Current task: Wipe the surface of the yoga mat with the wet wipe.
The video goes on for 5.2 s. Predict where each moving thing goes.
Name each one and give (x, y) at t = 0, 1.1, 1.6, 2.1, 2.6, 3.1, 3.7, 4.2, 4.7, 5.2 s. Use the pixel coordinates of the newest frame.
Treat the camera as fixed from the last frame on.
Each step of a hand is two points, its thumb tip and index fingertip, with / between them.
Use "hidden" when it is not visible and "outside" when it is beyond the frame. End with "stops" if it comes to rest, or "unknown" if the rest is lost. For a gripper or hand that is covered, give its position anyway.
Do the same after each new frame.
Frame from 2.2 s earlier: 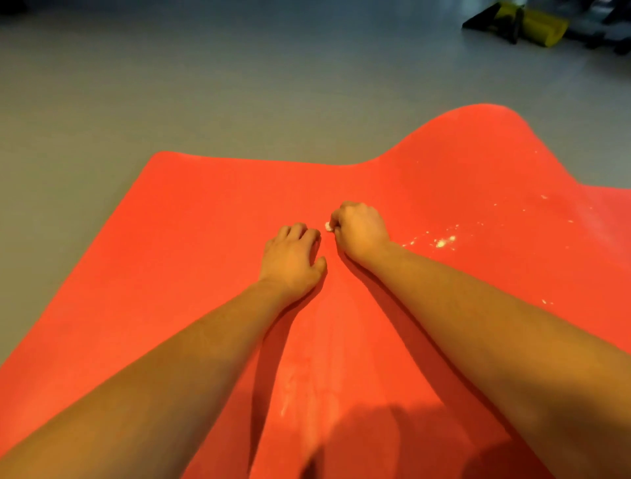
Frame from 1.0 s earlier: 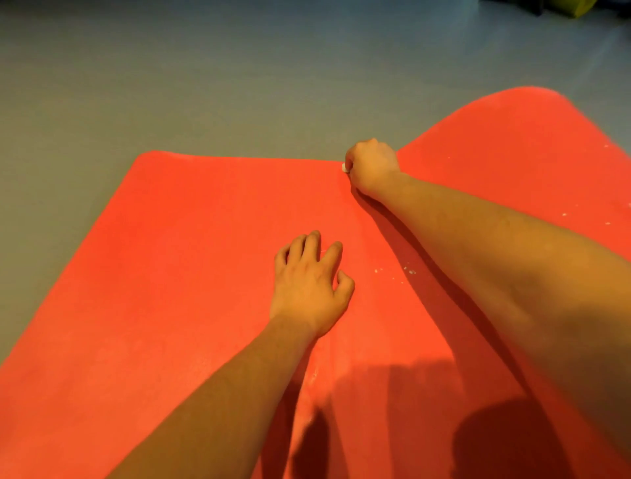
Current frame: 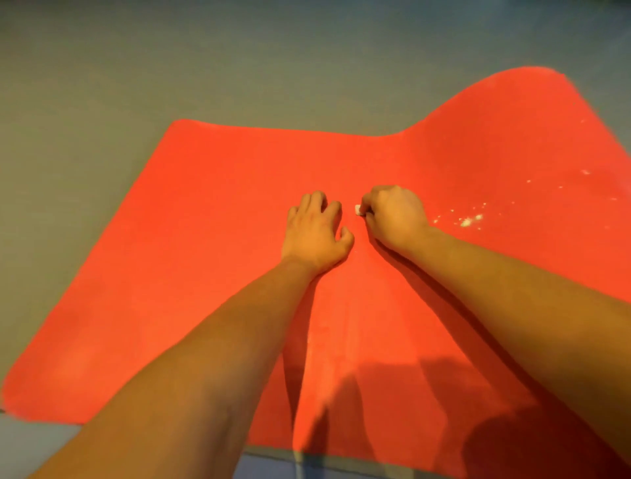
white wet wipe: (359, 209) hidden hidden (432, 382) (377, 391) (327, 399) (315, 340) (304, 316) (306, 292) (312, 269)
red yoga mat: (394, 272) (464, 287) (505, 289) (455, 281) (430, 278) (403, 274) stops
left hand: (344, 232)/(333, 219) outside/(357, 391) (397, 466)/(397, 420) (295, 415)/(314, 386) (315, 425)/(315, 403) (305, 380)/(307, 331) (291, 309)/(299, 297) (283, 318)/(295, 293) (286, 298)/(295, 279) (288, 272)/(296, 258)
right hand: (371, 213)/(364, 212) (383, 415)/(368, 409) (460, 441)/(463, 437) (456, 445)/(443, 407) outside/(425, 430) (338, 410)/(330, 400) (325, 348)/(317, 345) (318, 321)/(308, 320) (314, 298)/(314, 298) (321, 275)/(319, 276)

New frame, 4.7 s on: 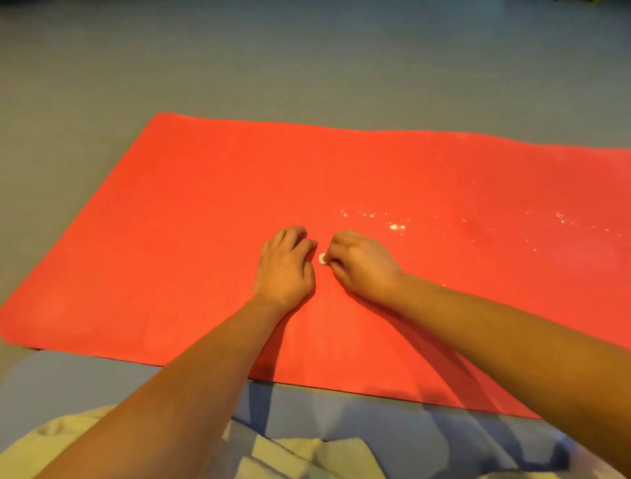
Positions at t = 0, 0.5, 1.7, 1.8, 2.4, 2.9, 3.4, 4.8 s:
white wet wipe: (322, 259) (327, 240) (332, 189) (334, 167) (337, 153) (342, 141) (345, 137) (343, 192)
left hand: (304, 265)/(312, 250) (306, 244)/(312, 233) (321, 197)/(321, 183) (323, 196)/(322, 180) (329, 198)/(329, 180) (329, 196)/(330, 179) (330, 196)/(330, 179) (324, 196)/(325, 188)
right hand: (330, 263)/(329, 264) (335, 245)/(333, 247) (339, 191)/(336, 193) (342, 169)/(337, 170) (348, 156)/(341, 156) (354, 146)/(347, 146) (354, 143)/(349, 143) (354, 201)/(346, 202)

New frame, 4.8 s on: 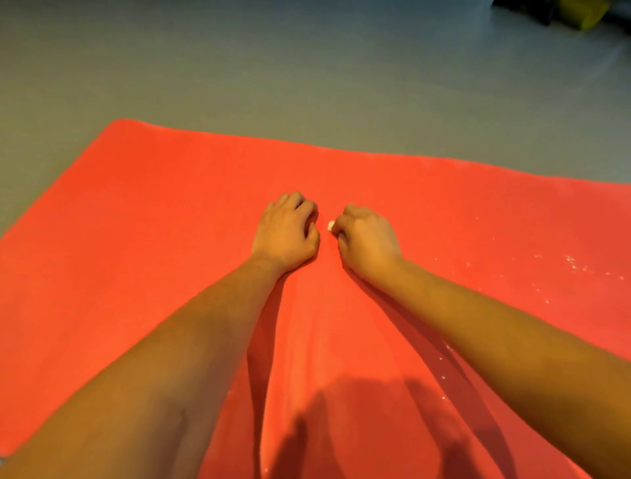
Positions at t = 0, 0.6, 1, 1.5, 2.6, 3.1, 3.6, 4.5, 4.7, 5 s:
white wet wipe: (331, 226) (333, 239) (327, 346) (321, 407) (335, 428) (338, 347) (343, 333) (340, 398) (335, 406) (343, 283)
left hand: (309, 229)/(310, 218) (310, 239)/(313, 227) (312, 277)/(319, 253) (300, 355)/(306, 321) (322, 360)/(320, 332) (324, 347)/(329, 309) (322, 339)/(331, 308) (322, 335)/(331, 308) (322, 334)/(329, 306) (321, 334)/(328, 303)
right hand: (344, 238)/(335, 237) (350, 256)/(341, 257) (341, 365)/(337, 364) (342, 432)/(336, 430) (356, 449)/(353, 449) (352, 363)/(346, 360) (357, 346)/(349, 342) (339, 403)/(338, 403) (345, 414)/(338, 410) (353, 289)/(345, 289)

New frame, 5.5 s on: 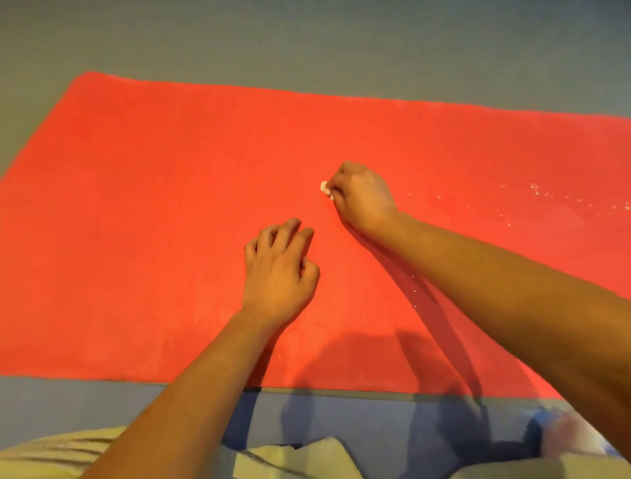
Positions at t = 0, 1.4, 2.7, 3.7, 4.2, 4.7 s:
white wet wipe: (325, 189) (335, 142) (334, 139) (338, 163) (342, 177) (343, 244)
left hand: (305, 264)/(307, 234) (324, 200)/(318, 191) (322, 192)/(320, 179) (316, 190)/(316, 180) (316, 187)/(316, 183) (320, 209)/(317, 196)
right hand: (335, 194)/(331, 197) (342, 145)/(339, 147) (346, 146)/(339, 149) (349, 172)/(341, 174) (351, 180)/(349, 184) (354, 252)/(354, 253)

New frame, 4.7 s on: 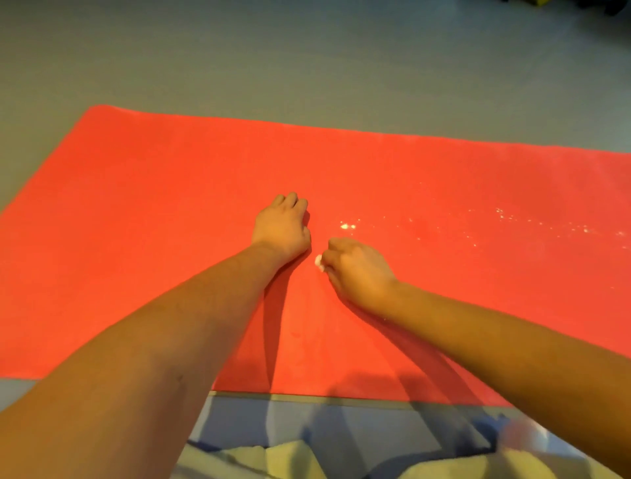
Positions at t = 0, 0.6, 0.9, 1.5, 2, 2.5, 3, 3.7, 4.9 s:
white wet wipe: (319, 262) (325, 334) (328, 307) (327, 340) (336, 262) (333, 222) (331, 246) (332, 210) (342, 141)
left hand: (301, 230)/(299, 217) (304, 279)/(301, 251) (321, 298)/(304, 240) (325, 311)/(313, 243) (318, 302)/(315, 228) (319, 286)/(316, 235) (315, 280)/(315, 201) (316, 213)/(317, 205) (326, 203)/(331, 178)
right hand: (330, 269)/(330, 270) (338, 346)/(336, 344) (337, 317)/(331, 315) (337, 350)/(331, 347) (349, 268)/(340, 270) (344, 229)/(340, 230) (341, 250)/(337, 253) (342, 213)/(336, 215) (349, 145)/(344, 145)

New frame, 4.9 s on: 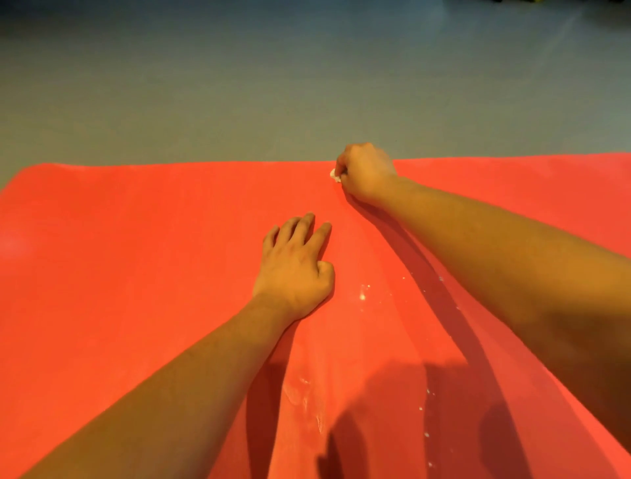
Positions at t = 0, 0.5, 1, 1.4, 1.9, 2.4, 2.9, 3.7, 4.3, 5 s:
white wet wipe: (335, 176) (337, 195) (336, 187) (342, 271) (351, 306) (354, 276) (359, 279) (355, 333) (365, 392) outside
left hand: (320, 264)/(325, 226) (320, 264)/(325, 228) (320, 263)/(322, 232) (317, 264)/(319, 250) (317, 264)/(319, 256) (324, 281)/(323, 262) (348, 394)/(333, 318) (346, 390)/(331, 303) (344, 389)/(327, 303) outside/(341, 442)
right hand: (344, 179)/(338, 180) (351, 199)/(347, 201) (352, 193)/(343, 194) (355, 276)/(349, 277) (372, 316)/(358, 317) (373, 284)/(360, 284) (373, 284)/(371, 284) (371, 341)/(361, 340) (385, 398)/(375, 398) outside

